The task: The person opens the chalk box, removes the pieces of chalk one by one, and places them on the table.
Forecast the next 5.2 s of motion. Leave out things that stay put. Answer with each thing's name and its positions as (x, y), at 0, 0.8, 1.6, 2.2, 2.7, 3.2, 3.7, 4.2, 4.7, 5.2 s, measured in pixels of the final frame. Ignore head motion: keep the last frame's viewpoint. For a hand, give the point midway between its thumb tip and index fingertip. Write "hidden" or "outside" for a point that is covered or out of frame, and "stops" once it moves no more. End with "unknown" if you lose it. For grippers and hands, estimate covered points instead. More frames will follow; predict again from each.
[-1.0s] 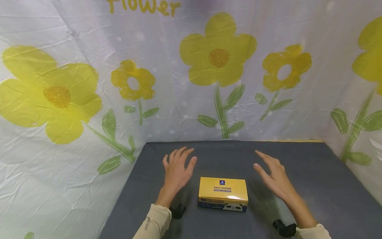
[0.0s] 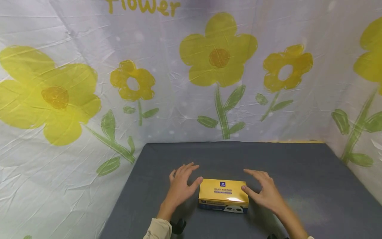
left hand: (197, 171) (202, 187) (201, 188) unknown
right hand: (238, 178) (231, 190) (232, 190) (231, 187) (228, 185) (226, 185) (225, 188) (222, 189) (218, 189) (218, 189)

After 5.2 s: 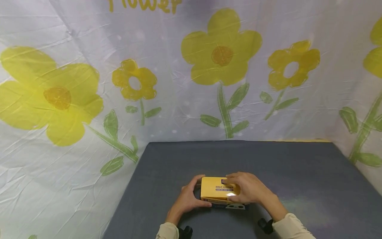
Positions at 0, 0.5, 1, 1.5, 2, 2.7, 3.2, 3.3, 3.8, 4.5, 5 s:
right hand: (222, 189) (221, 187) (222, 186) (234, 184) (247, 190) (244, 184) (241, 180) (240, 179) (236, 171) stops

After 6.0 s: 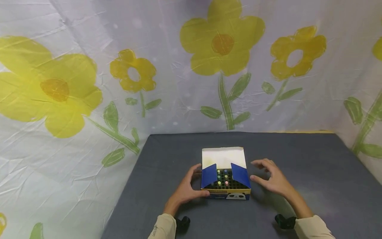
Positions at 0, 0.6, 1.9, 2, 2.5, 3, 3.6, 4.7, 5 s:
left hand: (202, 177) (207, 176) (195, 169) (194, 170) (194, 178) (197, 179) (196, 179) (202, 172) (202, 173)
right hand: (247, 170) (238, 175) (247, 168) (250, 170) (250, 181) (245, 181) (244, 182) (253, 181) (251, 181)

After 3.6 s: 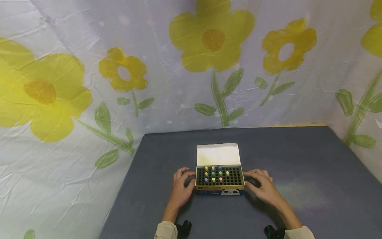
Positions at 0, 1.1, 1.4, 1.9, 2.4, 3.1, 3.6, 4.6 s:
left hand: (192, 177) (198, 170) stops
right hand: (240, 178) (248, 177) (247, 176) (239, 173) (226, 171) (223, 173) stops

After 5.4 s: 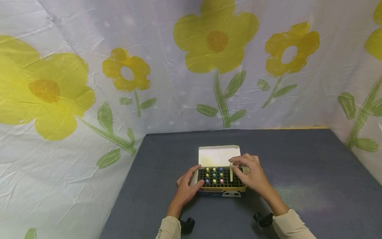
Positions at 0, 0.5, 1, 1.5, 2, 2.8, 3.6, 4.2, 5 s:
pale yellow chalk stick: (232, 173) (239, 174) (252, 176) (271, 181) (277, 191) (274, 198) (274, 199) (274, 195) (274, 195)
right hand: (227, 164) (234, 164) (248, 166) (267, 171) (269, 180) (264, 186) (263, 186) (267, 176) (240, 172)

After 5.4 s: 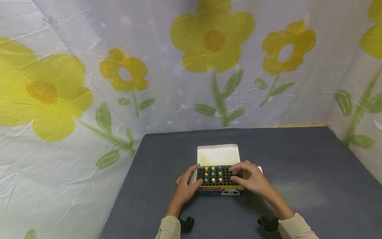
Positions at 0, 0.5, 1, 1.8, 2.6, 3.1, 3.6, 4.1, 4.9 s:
pink chalk stick: (221, 180) (221, 180) (220, 180) (220, 180) (220, 177) (222, 174) (230, 175) (250, 176) (277, 186)
right hand: (227, 174) (220, 177) (216, 181) (215, 180) (215, 174) (218, 167) (227, 166) (246, 166) (271, 176)

